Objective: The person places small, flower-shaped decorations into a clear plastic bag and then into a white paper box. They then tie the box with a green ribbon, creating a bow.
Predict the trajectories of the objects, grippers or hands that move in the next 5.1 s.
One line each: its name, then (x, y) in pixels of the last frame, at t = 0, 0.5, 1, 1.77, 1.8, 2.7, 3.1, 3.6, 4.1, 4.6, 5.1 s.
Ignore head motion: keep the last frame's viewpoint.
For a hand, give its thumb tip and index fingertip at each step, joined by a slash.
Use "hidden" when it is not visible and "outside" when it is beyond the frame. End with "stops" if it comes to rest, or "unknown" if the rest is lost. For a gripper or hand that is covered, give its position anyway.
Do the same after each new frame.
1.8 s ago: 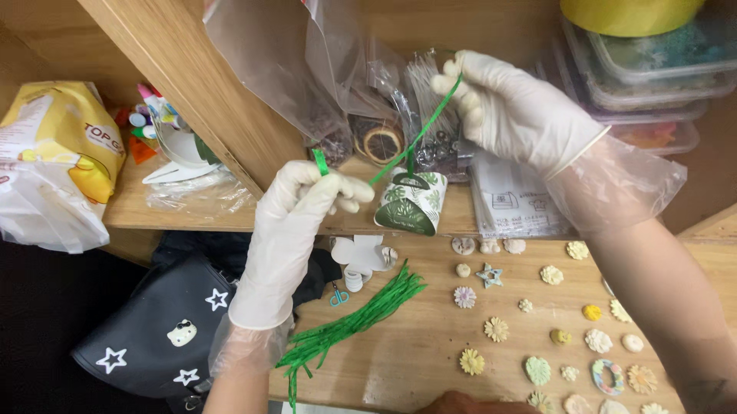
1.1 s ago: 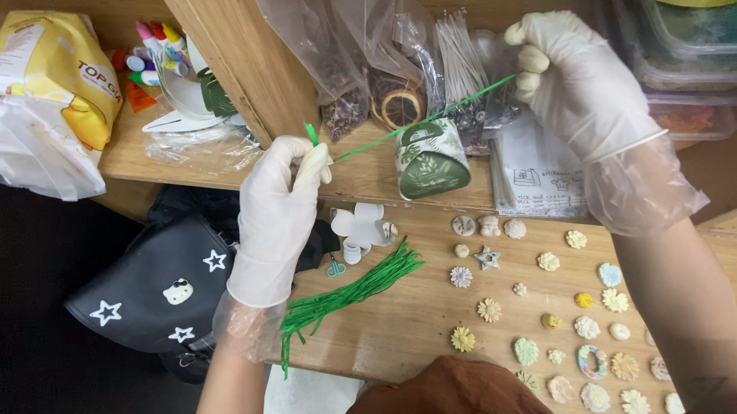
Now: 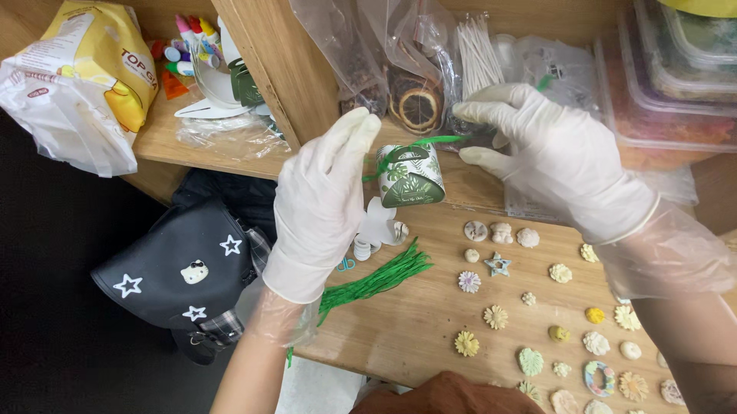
green and white leaf-print paper box: (411, 175) (414, 175) (421, 179) (424, 184) (425, 184) (408, 181) (400, 182) (406, 182) (409, 185) (403, 182) (396, 174)
single green ribbon: (417, 143) (421, 139) (433, 134) (424, 152) (425, 152) (415, 145) (427, 141) (430, 143) (427, 138) (406, 121) (414, 119)
left hand: (350, 161)/(367, 113) (382, 173)/(368, 136) (385, 171)/(385, 149) (390, 165)/(387, 160) (390, 167)/(389, 155) (391, 119)/(404, 129) (405, 125)/(410, 115) (417, 130)/(407, 117) (419, 134)/(415, 92) (419, 135)/(406, 112) (412, 135)/(398, 114)
right hand: (468, 156)/(464, 117) (473, 138)/(478, 125) (469, 112)/(459, 114) (475, 117)/(468, 118) (475, 118)/(468, 118) (479, 133)/(469, 133) (465, 143)/(461, 140) (447, 141)/(449, 142) (447, 139)/(460, 128) (403, 137)/(405, 101) (423, 121)/(429, 112)

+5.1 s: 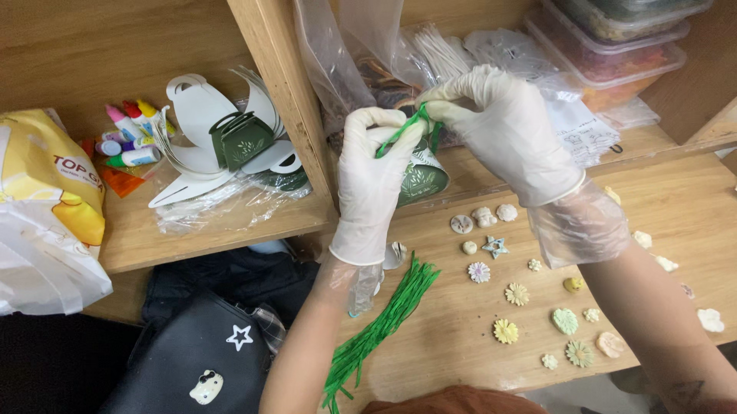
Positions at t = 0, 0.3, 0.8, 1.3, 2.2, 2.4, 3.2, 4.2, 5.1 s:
green and white leaf-print paper box: (417, 174) (425, 171) (421, 184) (418, 174) (412, 174) (412, 177) (412, 191) (412, 185) (409, 179)
single green ribbon: (419, 116) (423, 121) (421, 126) (424, 121) (429, 115) (426, 122) (418, 137) (420, 140) (410, 140)
left hand: (420, 131)/(398, 119) (391, 123)/(403, 114) (410, 140)/(406, 123) (401, 131)/(397, 117) (401, 135)/(406, 124) (403, 133)/(412, 118) (430, 147)/(425, 132) (407, 142)/(407, 131) (408, 132)/(404, 122)
right hand: (432, 113)/(431, 105) (436, 113)/(430, 102) (429, 121)/(423, 107) (452, 111)/(451, 101) (444, 106)/(440, 106) (443, 109)/(439, 108) (432, 133)/(417, 121) (418, 153)/(421, 141) (422, 150)/(418, 138)

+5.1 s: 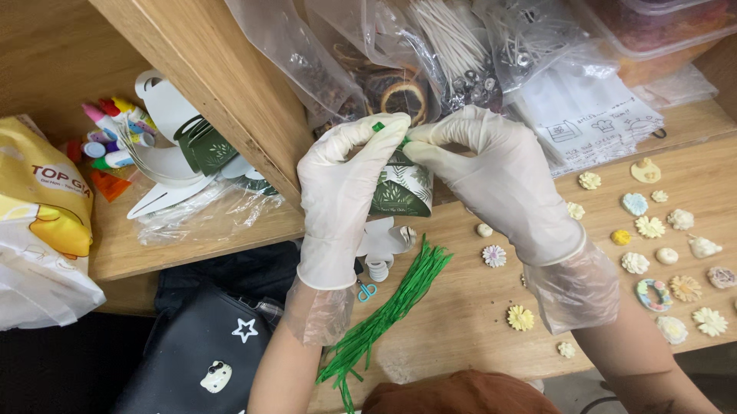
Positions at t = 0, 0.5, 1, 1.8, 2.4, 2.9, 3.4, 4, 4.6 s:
green and white leaf-print paper box: (401, 187) (397, 192) (399, 196) (399, 193) (411, 201) (421, 201) (417, 210) (420, 200) (413, 201)
single green ribbon: (402, 140) (400, 142) (399, 148) (393, 156) (407, 153) (412, 147) (400, 169) (430, 157) (428, 151)
left hand: (398, 131)/(394, 117) (398, 133)/(399, 121) (401, 134)/(396, 124) (399, 155)/(402, 137) (415, 177)/(415, 152) (409, 175)/(420, 146) (408, 173)/(407, 158) (417, 167)/(405, 163) (401, 149)/(401, 137)
right hand: (415, 154)/(412, 137) (415, 158)/(415, 149) (414, 158)/(414, 152) (424, 176)/(422, 150) (423, 137)/(403, 130) (439, 138)/(445, 120) (409, 146)/(417, 132) (409, 135)/(411, 125) (411, 123)/(410, 124)

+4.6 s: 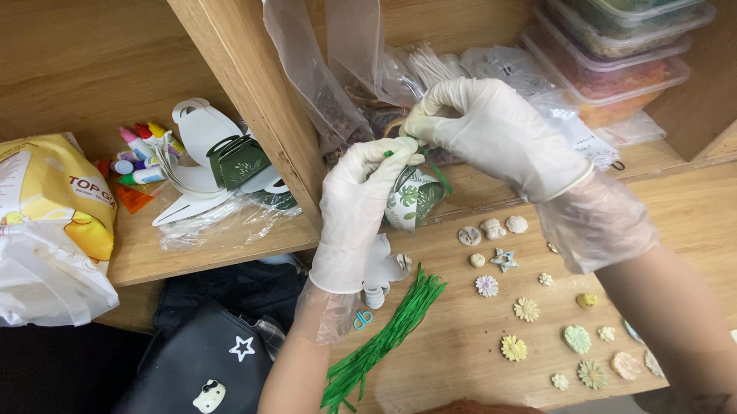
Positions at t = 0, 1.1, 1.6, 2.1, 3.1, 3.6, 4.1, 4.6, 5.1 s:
green and white leaf-print paper box: (413, 198) (411, 195) (417, 201) (421, 202) (424, 192) (415, 194) (419, 201) (414, 213) (410, 200)
single green ribbon: (425, 155) (412, 155) (416, 158) (426, 156) (427, 150) (410, 153) (403, 161) stops
left hand: (404, 155)/(403, 146) (404, 160)/(400, 141) (407, 156)/(404, 138) (415, 154)/(415, 135) (417, 150)/(409, 119) (403, 150)/(395, 134) (395, 160)/(386, 148) (400, 165)/(391, 146) (401, 164)/(396, 140)
right hand: (411, 131)/(411, 134) (432, 152)/(431, 154) (434, 167)/(433, 130) (415, 182)/(416, 157) (419, 170)/(426, 152) (427, 186)/(423, 153) (418, 162)/(409, 161) (420, 165)/(419, 154) (423, 162)/(419, 144)

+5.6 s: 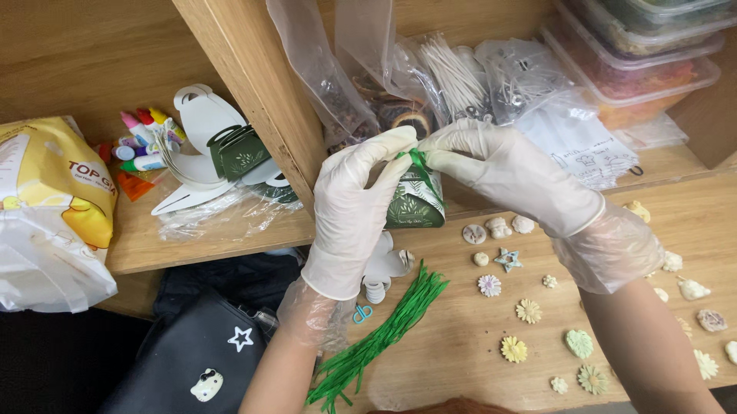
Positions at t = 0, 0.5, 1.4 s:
single green ribbon: (417, 159) (416, 156) (396, 168)
left hand: (410, 159)/(404, 134) (407, 156)/(403, 135) (368, 182)/(349, 149)
right hand: (432, 164)/(418, 155) (428, 158)/(426, 156) (439, 166)/(436, 142)

